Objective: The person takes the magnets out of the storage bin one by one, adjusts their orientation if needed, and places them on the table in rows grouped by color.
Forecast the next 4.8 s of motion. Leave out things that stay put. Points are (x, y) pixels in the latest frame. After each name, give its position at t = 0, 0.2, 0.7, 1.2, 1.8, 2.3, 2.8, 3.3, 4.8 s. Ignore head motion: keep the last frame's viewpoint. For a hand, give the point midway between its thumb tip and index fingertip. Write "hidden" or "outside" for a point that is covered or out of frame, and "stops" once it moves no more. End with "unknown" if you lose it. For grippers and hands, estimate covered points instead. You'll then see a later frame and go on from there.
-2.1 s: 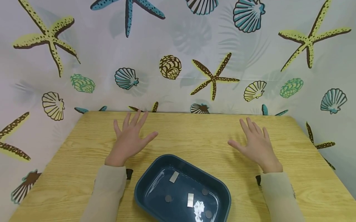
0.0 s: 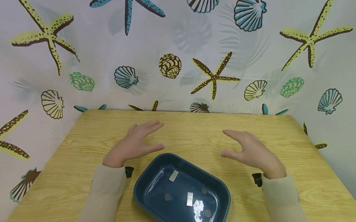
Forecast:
dark blue plastic storage bin: (182, 191) (182, 191) (182, 191) (182, 191) (182, 191) (182, 191) (182, 190) (184, 187) (187, 173)
rectangular silver magnet: (190, 199) (190, 199) (190, 199) (190, 199) (190, 199) (190, 199) (190, 199) (192, 192) (194, 174)
rectangular silver magnet: (174, 176) (174, 176) (174, 176) (174, 176) (174, 176) (174, 176) (174, 176) (173, 172) (172, 163)
left hand: (157, 132) (157, 134) (159, 138) (159, 141) (159, 145) (160, 150) (160, 151) (158, 149) (153, 143)
right hand: (208, 138) (206, 141) (201, 148) (197, 156) (194, 164) (195, 169) (197, 171) (200, 164) (206, 146)

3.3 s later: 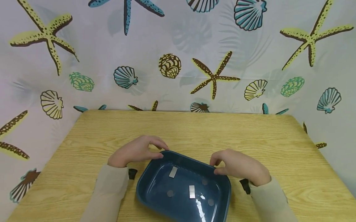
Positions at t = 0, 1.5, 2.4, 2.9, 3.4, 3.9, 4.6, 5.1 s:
dark blue plastic storage bin: (184, 187) (187, 173) (187, 173) (186, 170) (181, 165) (176, 162) (171, 159) (170, 160)
rectangular silver magnet: (192, 192) (194, 174) (194, 174) (192, 172) (188, 167) (184, 164) (179, 161) (178, 161)
rectangular silver magnet: (173, 172) (172, 163) (172, 163) (170, 161) (166, 157) (162, 155) (157, 153) (157, 153)
left hand: (158, 149) (153, 143) (153, 150) (151, 147) (147, 144) (142, 142) (138, 141) (137, 141)
right hand: (200, 164) (206, 146) (208, 156) (205, 153) (201, 147) (196, 143) (192, 141) (196, 139)

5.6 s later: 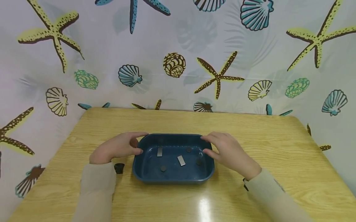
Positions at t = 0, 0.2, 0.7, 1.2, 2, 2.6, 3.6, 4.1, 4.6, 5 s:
rectangular silver magnet: (181, 160) (181, 160) (181, 160) (181, 160) (181, 160) (183, 159) (182, 158) (182, 154) (186, 148) (191, 146)
right hand: (191, 142) (186, 143) (177, 147) (170, 152) (168, 156) (171, 159) (171, 156) (171, 152) (175, 147) (179, 145)

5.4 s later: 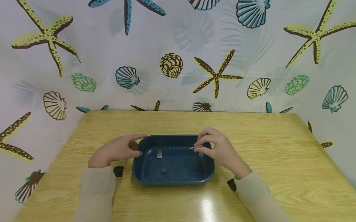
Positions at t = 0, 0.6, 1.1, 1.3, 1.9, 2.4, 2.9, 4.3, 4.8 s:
rectangular silver magnet: (196, 147) (215, 137) (220, 137) (221, 138) (221, 145) (223, 149) stops
right hand: (184, 146) (201, 136) (205, 136) (206, 137) (208, 142) (210, 144) (211, 147) (212, 148) (213, 145)

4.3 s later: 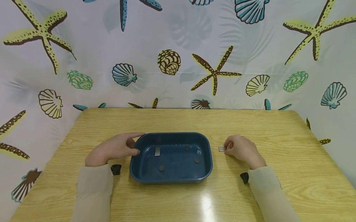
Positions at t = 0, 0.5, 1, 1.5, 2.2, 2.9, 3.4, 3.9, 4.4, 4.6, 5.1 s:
right hand: (210, 146) (212, 143) (213, 138) (211, 137) (199, 130) (175, 128) (160, 130) (153, 136) (151, 141) (150, 142) (149, 146)

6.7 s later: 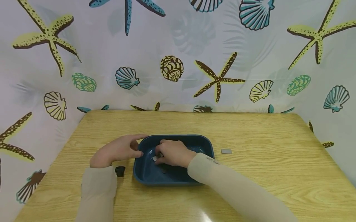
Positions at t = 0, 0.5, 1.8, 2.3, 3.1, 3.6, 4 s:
rectangular silver magnet: (156, 158) (154, 160) (157, 154) (159, 150) (166, 139) (179, 135) (193, 135)
right hand: (150, 156) (148, 156) (151, 152) (153, 149) (159, 138) (170, 135) (183, 134)

